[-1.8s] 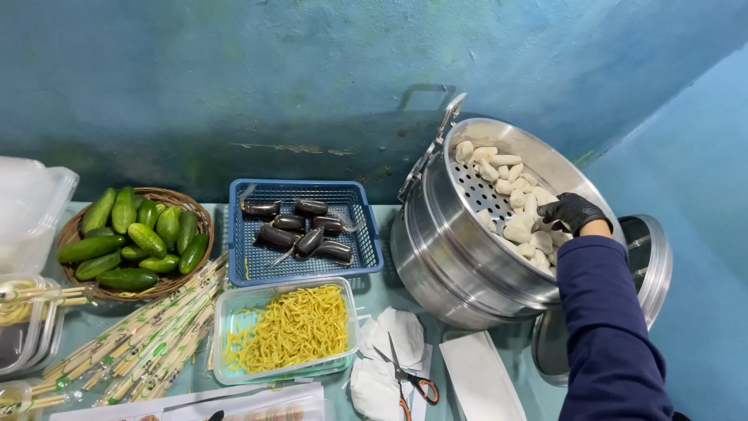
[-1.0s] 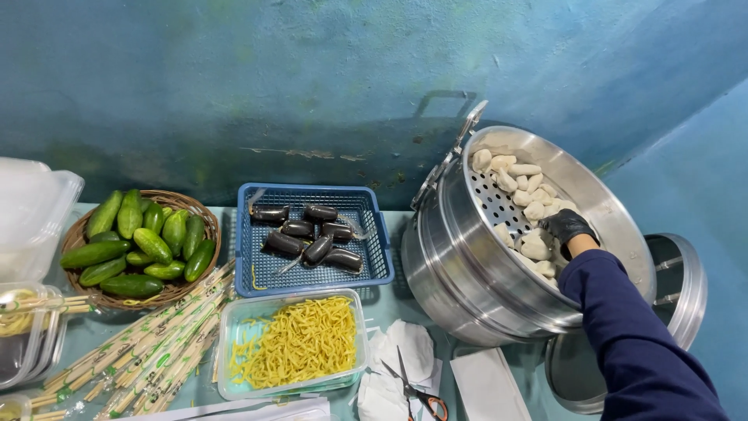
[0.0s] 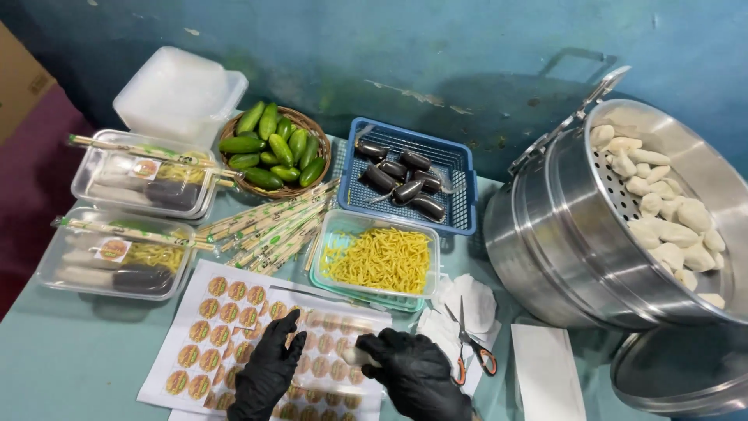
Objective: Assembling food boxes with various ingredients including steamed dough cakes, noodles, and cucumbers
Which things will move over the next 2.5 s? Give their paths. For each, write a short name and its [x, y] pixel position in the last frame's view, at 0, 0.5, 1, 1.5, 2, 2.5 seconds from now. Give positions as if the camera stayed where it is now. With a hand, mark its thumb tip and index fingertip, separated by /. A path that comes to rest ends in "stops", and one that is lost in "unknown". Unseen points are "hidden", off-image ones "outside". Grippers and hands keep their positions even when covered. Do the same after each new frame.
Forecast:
long white dough cake: [358, 355] [319, 372] [332, 376] stops
long white dough cake: [562, 215] [447, 287] [359, 343] [319, 357] [340, 361] [340, 361]
left hand: [300, 340]/[297, 314] [306, 350]/[304, 324] [305, 357]/[300, 325] [302, 353]/[296, 327] [337, 393]/[341, 346] [326, 395]/[337, 352]
right hand: [362, 363]/[360, 344] [325, 373]/[321, 357] [350, 354]/[346, 324] [323, 353]/[317, 340] [462, 299]/[457, 282] [656, 204]/[651, 208]

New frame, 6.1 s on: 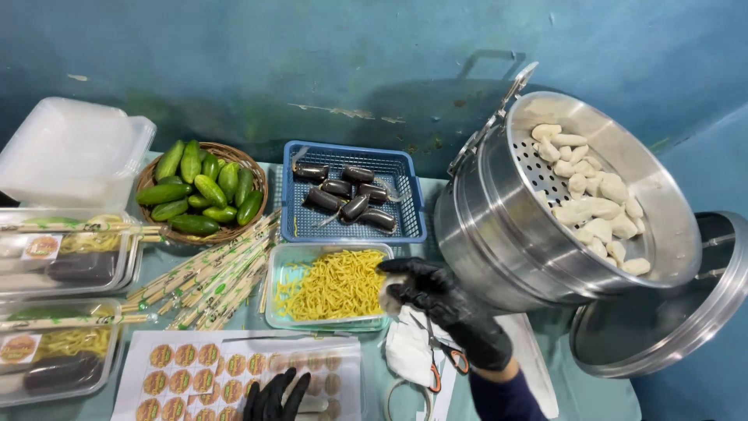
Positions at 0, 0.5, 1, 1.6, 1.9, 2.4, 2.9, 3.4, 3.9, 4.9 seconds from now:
rounded white dough cake: [390, 295] [294, 376] [283, 383] [285, 383] [282, 383] [283, 384] [283, 390] [280, 384] stops
left hand: [312, 420]/[300, 373] [271, 390]/[265, 361] [272, 395]/[264, 363] [279, 398]/[282, 369] [276, 401]/[266, 363] [281, 412]/[270, 370] [283, 406]/[268, 367] [281, 407]/[273, 372] [280, 410]/[270, 370] [279, 393]/[283, 368]
right hand: [395, 288]/[379, 262] [303, 366]/[305, 355] [297, 382]/[292, 361] [295, 383]/[291, 364] [309, 375]/[302, 360] [289, 388]/[294, 369] [300, 392]/[290, 368] [300, 383]/[287, 364] [286, 387]/[293, 374] [300, 380]/[297, 367]

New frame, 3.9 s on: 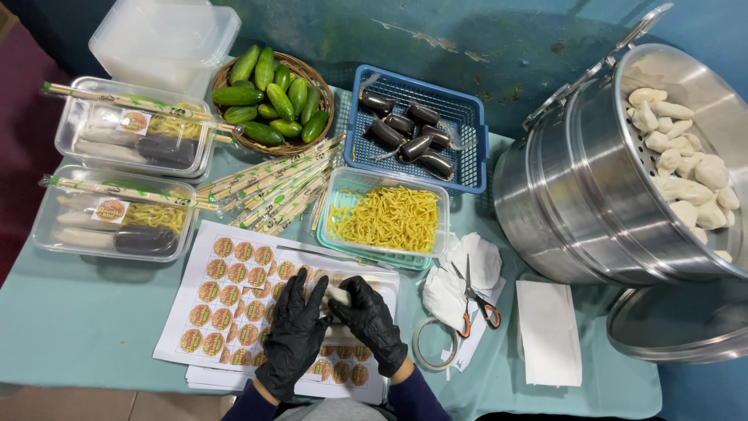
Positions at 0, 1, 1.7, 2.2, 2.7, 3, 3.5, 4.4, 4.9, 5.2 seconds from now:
small light green cucumber: [279, 102] [279, 102] [279, 102] [279, 102] [295, 106] [305, 109] [323, 113] [368, 283] [360, 289] [360, 284]
left hand: [325, 319]/[323, 281] [328, 304]/[335, 283] [313, 313]/[305, 278] [316, 288]/[311, 263] [275, 117]/[274, 81] [290, 107]/[296, 101] [330, 126]/[312, 108] [328, 293]/[340, 276] [322, 284]/[339, 270] [327, 283]/[335, 260]
right hand: [334, 300]/[341, 291] [348, 297]/[346, 285] [385, 258]/[387, 249] [373, 219]/[373, 198] [380, 204]/[381, 193] [378, 205]/[379, 195] [376, 200]/[382, 182] [380, 288]/[373, 272] [384, 292]/[367, 271] [379, 289]/[365, 271]

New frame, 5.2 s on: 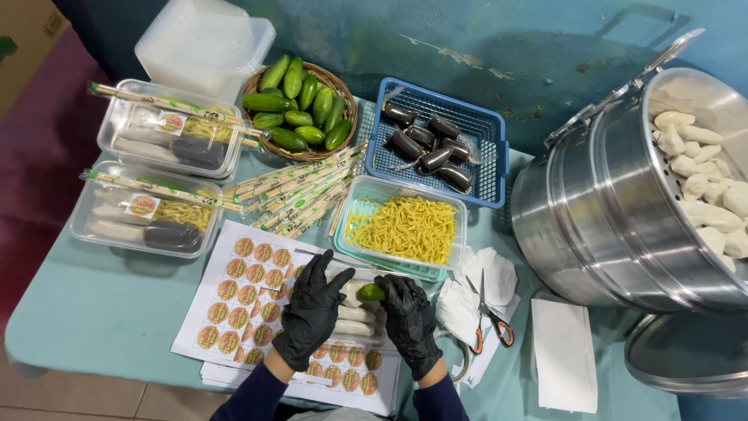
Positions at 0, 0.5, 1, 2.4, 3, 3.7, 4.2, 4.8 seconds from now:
small light green cucumber: [373, 292] [379, 262] [296, 115] [285, 118] stops
small green cucumber: [267, 103] [267, 103] [267, 103] [390, 242] [382, 300] [372, 290] [374, 292] [367, 288]
left hand: [340, 290]/[350, 267] [377, 265]/[385, 234] [294, 117]/[298, 96] [389, 249]/[383, 227] [349, 303]/[355, 279] [351, 291]/[356, 266] [349, 294]/[354, 276] [345, 295]/[355, 273]
right hand: [392, 299]/[378, 280] [385, 273]/[391, 250] [396, 282]/[403, 256] [400, 287]/[421, 253] [402, 305]/[384, 286] [390, 301]/[374, 279] [387, 295]/[378, 279] [379, 296]/[366, 276]

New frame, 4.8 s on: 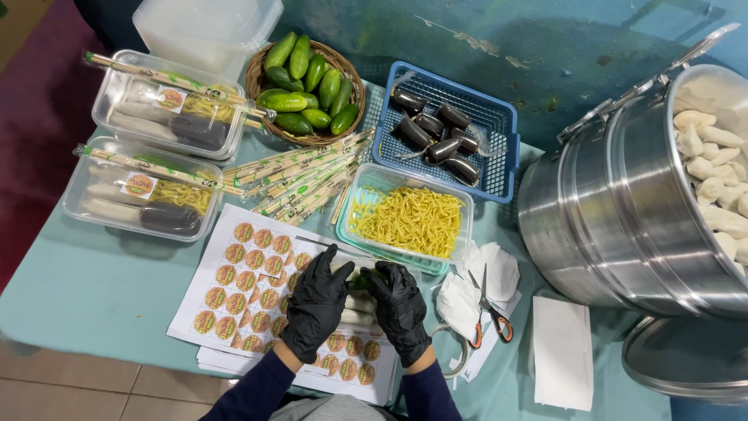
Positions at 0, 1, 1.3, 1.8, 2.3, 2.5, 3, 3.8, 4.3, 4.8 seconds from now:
dark sauce packet: [413, 133] [413, 133] [413, 133] [413, 133] [413, 133] [413, 133] [413, 133] [409, 122] [385, 290] [366, 298]
left hand: [342, 287]/[353, 264] [357, 287]/[367, 268] [345, 282]/[355, 258] [339, 283]/[344, 260] [338, 287]/[344, 263] [334, 285]/[341, 260] [332, 290]/[342, 264] [336, 289]/[341, 265] [341, 274]/[381, 278] [357, 283]/[361, 274]
right hand: [377, 289]/[364, 269] [385, 236]/[389, 203] [404, 216]/[403, 202] [459, 212]/[462, 182] [409, 219]/[404, 204] [438, 160]/[443, 146] [430, 147]/[433, 123] [407, 127]/[416, 115] [403, 285]/[396, 271] [395, 306]/[394, 273]

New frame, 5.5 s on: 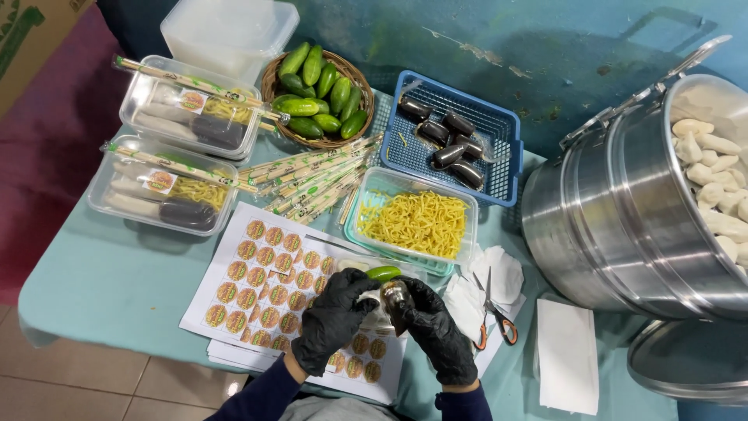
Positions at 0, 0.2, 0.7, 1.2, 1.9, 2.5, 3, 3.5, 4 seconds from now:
left hand: [374, 301]/[378, 281] [377, 299]/[377, 280] [383, 301]/[389, 283] [362, 305]/[364, 287] [358, 301]/[360, 296] [357, 300]/[362, 293] [401, 333]/[402, 296] [393, 329]/[402, 303] [364, 308]/[373, 286]
right hand: [395, 300]/[390, 283] [392, 291]/[382, 289] [390, 305]/[385, 282] [395, 315]/[389, 299] [384, 313]/[377, 305] [414, 319]/[401, 298] [415, 318]/[410, 292] [415, 314]/[401, 293] [398, 312]/[399, 293]

